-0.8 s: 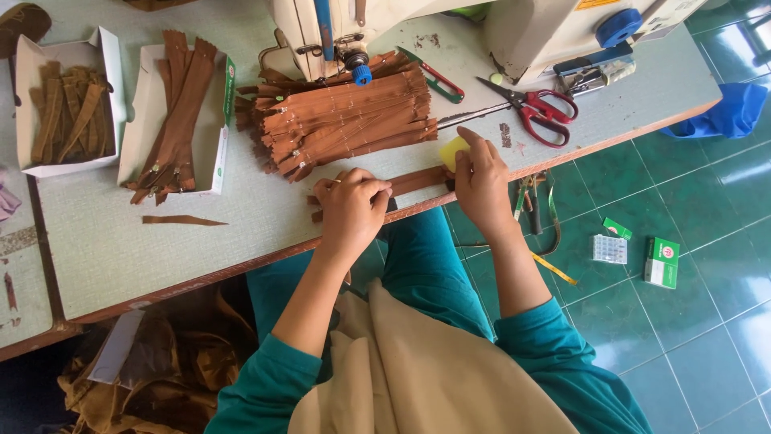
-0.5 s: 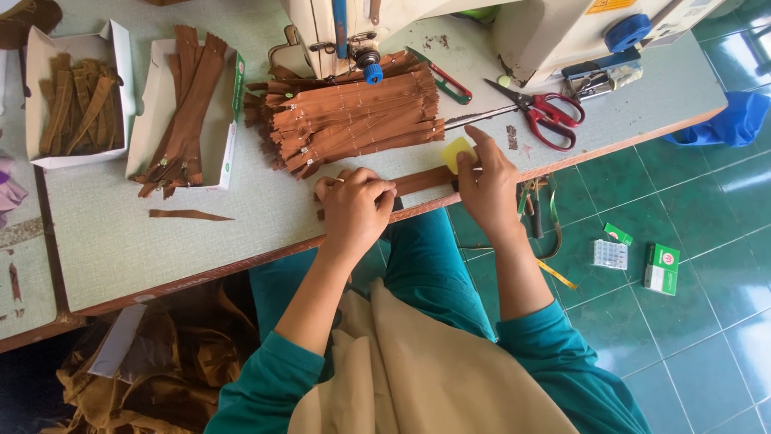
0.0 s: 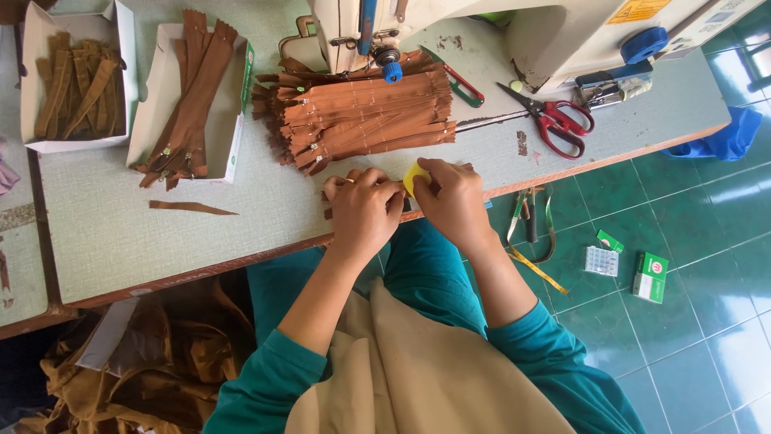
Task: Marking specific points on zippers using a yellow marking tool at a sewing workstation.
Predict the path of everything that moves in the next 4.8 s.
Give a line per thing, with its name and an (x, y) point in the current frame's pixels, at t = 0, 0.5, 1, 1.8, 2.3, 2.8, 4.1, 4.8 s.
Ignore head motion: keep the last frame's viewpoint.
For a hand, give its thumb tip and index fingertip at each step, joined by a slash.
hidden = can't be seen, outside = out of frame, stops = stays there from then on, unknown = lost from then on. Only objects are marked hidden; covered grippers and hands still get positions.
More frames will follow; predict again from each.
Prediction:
yellow tailor's chalk: (416, 180) (425, 185) (416, 192) (423, 166) (422, 169) (407, 177) (396, 199) (416, 183)
left hand: (405, 190)/(401, 191) (407, 191)/(401, 189) (404, 191)/(401, 192) (382, 198)/(387, 196) stops
right hand: (420, 177)/(421, 164) (430, 185)/(431, 172) (419, 195)/(421, 182) (434, 164)/(431, 142) (433, 167)/(429, 147) (416, 175)/(415, 155) (402, 202)/(400, 190) (421, 199)/(416, 196)

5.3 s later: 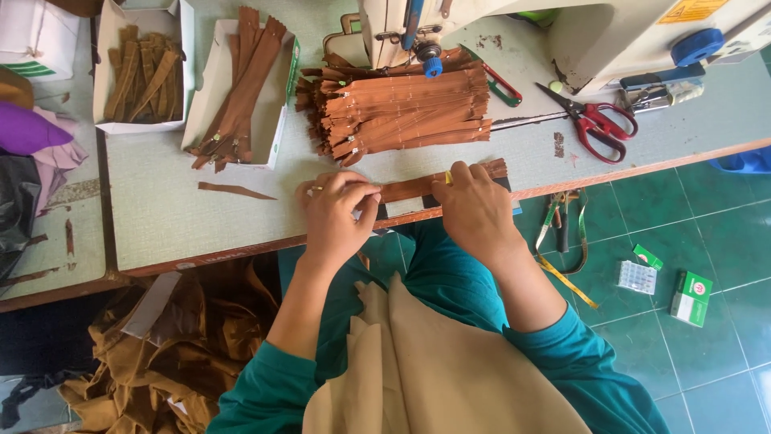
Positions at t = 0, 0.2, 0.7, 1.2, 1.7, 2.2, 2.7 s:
yellow tailor's chalk: (448, 177) (453, 173) (392, 183) (399, 189) (395, 200) (527, 140) (526, 128)
brown zipper: (406, 189) (407, 189) (410, 185) (414, 185) (411, 184) (430, 183) (433, 165)
left hand: (373, 196)/(377, 192) (376, 196)/(377, 194) (378, 192)/(378, 194) (376, 191)/(376, 194) (378, 190)/(377, 193) (381, 200)/(377, 176) (373, 181)/(372, 173)
right hand: (452, 194)/(441, 196) (459, 184)/(445, 186) (398, 180)/(397, 167) (405, 189)/(405, 176) (400, 198)/(398, 188) (505, 165)/(518, 139) (505, 152)/(520, 129)

